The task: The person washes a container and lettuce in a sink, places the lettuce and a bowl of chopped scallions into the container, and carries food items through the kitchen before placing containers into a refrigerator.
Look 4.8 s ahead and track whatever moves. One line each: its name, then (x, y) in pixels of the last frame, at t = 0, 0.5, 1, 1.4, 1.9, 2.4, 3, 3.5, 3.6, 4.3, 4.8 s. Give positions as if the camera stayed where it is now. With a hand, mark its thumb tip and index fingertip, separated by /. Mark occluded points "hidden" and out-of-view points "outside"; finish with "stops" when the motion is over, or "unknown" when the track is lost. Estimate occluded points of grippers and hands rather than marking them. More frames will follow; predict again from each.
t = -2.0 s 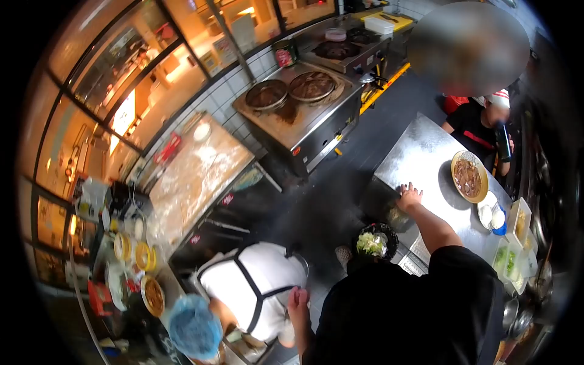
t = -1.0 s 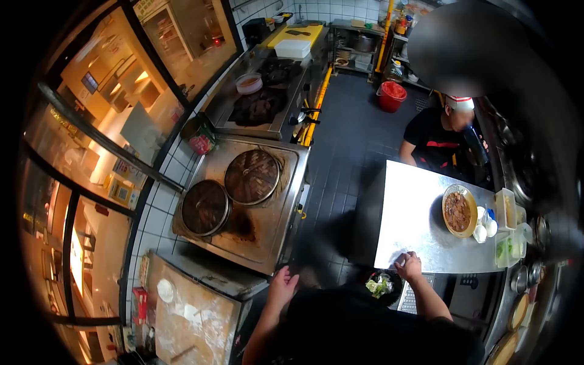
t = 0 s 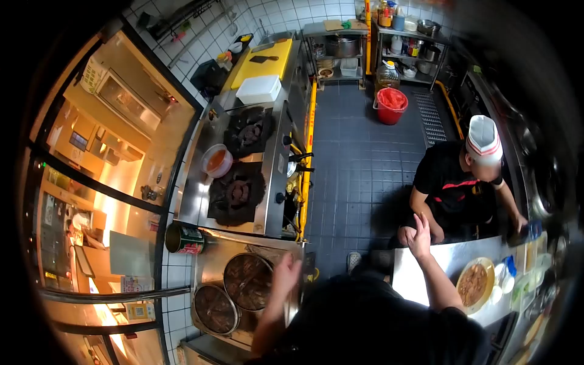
round clear tub of orange broth: (216, 161) (216, 161) (216, 160) (218, 159) (234, 147) (289, 177) (368, 279) (404, 315) (406, 322) outside outside
left hand: (301, 264)/(291, 255) (229, 173)/(217, 172) (224, 163)/(217, 165) (227, 158)/(223, 162) (253, 146)/(247, 147) (312, 162)/(302, 168) (383, 254)/(387, 265) (411, 293)/(420, 297) (411, 302)/(421, 306) outside outside
right hand: (408, 230)/(415, 215) (380, 180)/(382, 166) (389, 143)/(391, 135) (366, 103)/(366, 97) (300, 84)/(299, 82) (284, 128)/(278, 131) (308, 202)/(301, 208) (332, 284)/(328, 291) (333, 305)/(330, 312) outside outside

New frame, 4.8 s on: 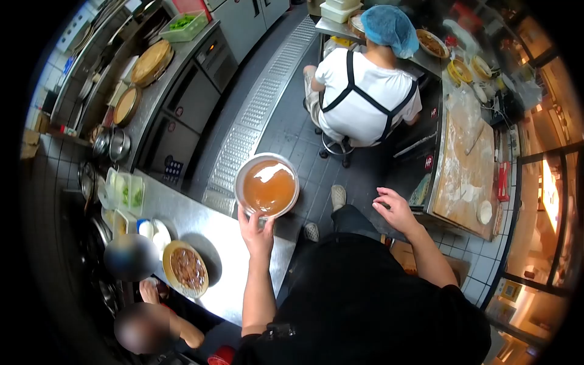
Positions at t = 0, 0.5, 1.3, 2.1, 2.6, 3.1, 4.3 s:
round clear tub of orange broth: (267, 186) (267, 122) (235, 48) (245, 3) outside outside outside
grey lower-left refrigerator door: (239, 25) (239, 25) (239, 25) (239, 25) (239, 25) (239, 25) (259, 24)
left hand: (272, 216)/(263, 214) (276, 147)/(267, 146) (233, 64)/(227, 58) (237, 13)/(234, 8) outside outside (286, 4)/(285, 7)
right hand: (376, 206)/(377, 201) (368, 126)/(367, 121) (275, 40)/(277, 42) (255, 1)/(262, 7) outside outside outside

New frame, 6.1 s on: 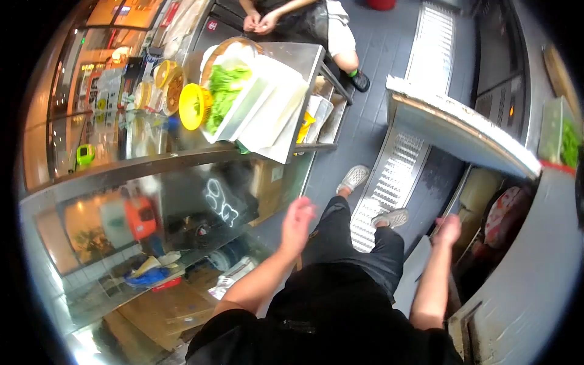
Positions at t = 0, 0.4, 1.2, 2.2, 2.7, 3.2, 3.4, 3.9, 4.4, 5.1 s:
open white tub of lettuce: (230, 99) (230, 99) (206, 98) (489, 227) (513, 234) (514, 224) (514, 224) (514, 224) hidden hidden
yellow bowl of chopped scallions: (193, 107) (193, 107) (164, 106) (503, 222) hidden hidden hidden hidden hidden hidden
small white lidded container: (260, 105) (260, 105) (260, 105) (260, 105) (260, 105) (260, 105) (260, 105) (260, 105) (260, 105) (245, 98)
grey lower-left refrigerator door: (456, 128) (456, 128) (456, 128) (456, 128) (456, 128) (456, 128) (456, 128) (456, 128) (459, 123) (480, 223)
left hand: (307, 210)/(307, 201) (193, 146)/(198, 139) (180, 139)/(182, 133) (488, 209)/(490, 199) (450, 220)/(453, 209) (408, 222)/(411, 212) (395, 221)/(395, 209) (224, 139)/(213, 137) (216, 109)/(206, 103) (218, 103)/(220, 101)
right hand: (452, 216)/(448, 213) (281, 86)/(287, 81) (245, 92)/(258, 85) (484, 250)/(488, 244) (512, 257)/(512, 252) (509, 251)/(507, 245) (494, 249)/(489, 243) (303, 130)/(307, 120) (316, 57)/(336, 44) (238, 117)/(254, 117)

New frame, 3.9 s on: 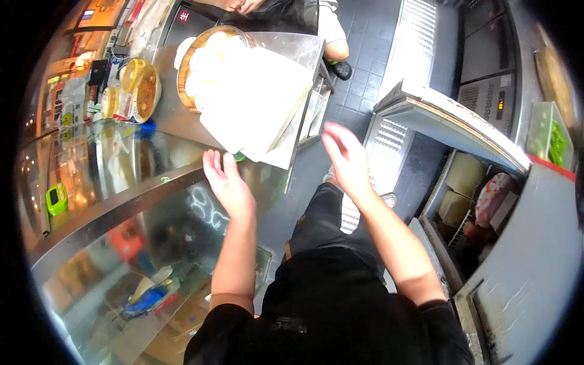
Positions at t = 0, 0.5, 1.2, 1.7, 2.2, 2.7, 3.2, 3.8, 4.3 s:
small white lidded container: (251, 100) (251, 100) (245, 100) (267, 113) (422, 293) (437, 303) (454, 313) outside outside
grey lower-left refrigerator door: (450, 126) (461, 123) (471, 206) stops
left hand: (231, 155)/(213, 151) (211, 116)/(194, 108) (212, 107)/(212, 104) (239, 141)/(232, 136) (447, 274)/(460, 231) (443, 306)/(450, 279) (446, 314)/(451, 292) outside outside/(446, 359)
right hand: (328, 141)/(330, 128) (341, 57)/(362, 43) (247, 126)/(265, 124) (290, 141)/(307, 136) (445, 312)/(459, 282) outside outside outside/(351, 364) (375, 360)/outside

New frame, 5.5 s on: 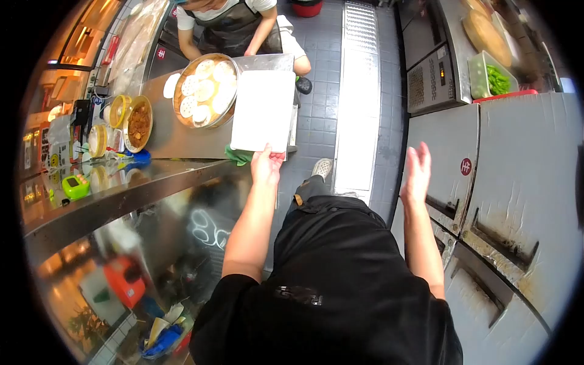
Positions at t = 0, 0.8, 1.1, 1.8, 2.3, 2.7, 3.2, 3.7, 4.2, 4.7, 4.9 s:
large white lidded container: (263, 111) (268, 103) (299, 92) (441, 182) (451, 233) (459, 225) (452, 210) (461, 192) (470, 227) (447, 291) (435, 305)
left hand: (267, 143)/(271, 144) (275, 149)/(276, 146) (287, 148)/(291, 152) (425, 138)/(423, 138) (437, 200)/(438, 179) (437, 190)/(435, 171) (424, 172)/(423, 161) (428, 156)/(431, 136) (446, 199)/(448, 172) (437, 252)/(437, 233) (440, 226)/(443, 212)
right hand: (411, 150)/(421, 143) (290, 107)/(287, 106) (327, 106)/(319, 104) (446, 170)/(427, 163) (459, 206)/(442, 196) (483, 232)/(466, 215) (479, 208)/(463, 196) (464, 219)/(462, 201) (453, 247)/(444, 225) (418, 303)/(420, 292) (403, 318)/(404, 307)

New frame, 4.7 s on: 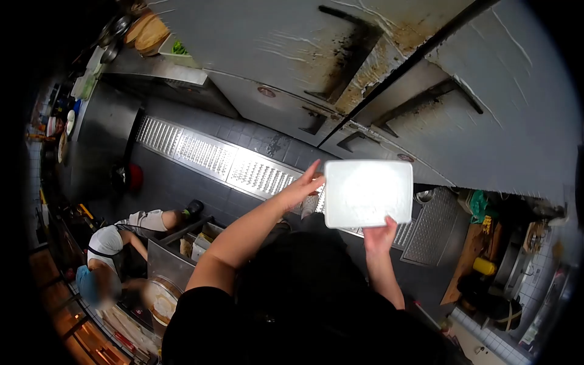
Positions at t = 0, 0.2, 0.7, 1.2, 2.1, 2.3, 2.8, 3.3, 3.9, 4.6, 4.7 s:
large white lidded container: (368, 193) (393, 210) (392, 207) (310, 180) (266, 142) (267, 136) (278, 127) (283, 101) (275, 98) stops
grey lower-left refrigerator door: (274, 108) (274, 108) (266, 114) (212, 140) (222, 133) stops
left hand: (324, 180)/(313, 161) (321, 142)/(311, 131) (309, 147)/(308, 139) (167, 206)/(182, 197) (236, 174)/(233, 174) (253, 167)/(251, 162) (263, 155)/(257, 144) (264, 159)/(257, 145) (260, 154)/(257, 145) stops
right hand: (388, 218)/(385, 199) (409, 230)/(405, 216) (410, 225)/(404, 211) (331, 181)/(327, 172) (278, 134)/(275, 136) (280, 128)/(277, 130) (286, 120)/(289, 119) (296, 103)/(295, 102) (296, 69)/(291, 65) (285, 60)/(282, 58) (284, 60)/(281, 57)

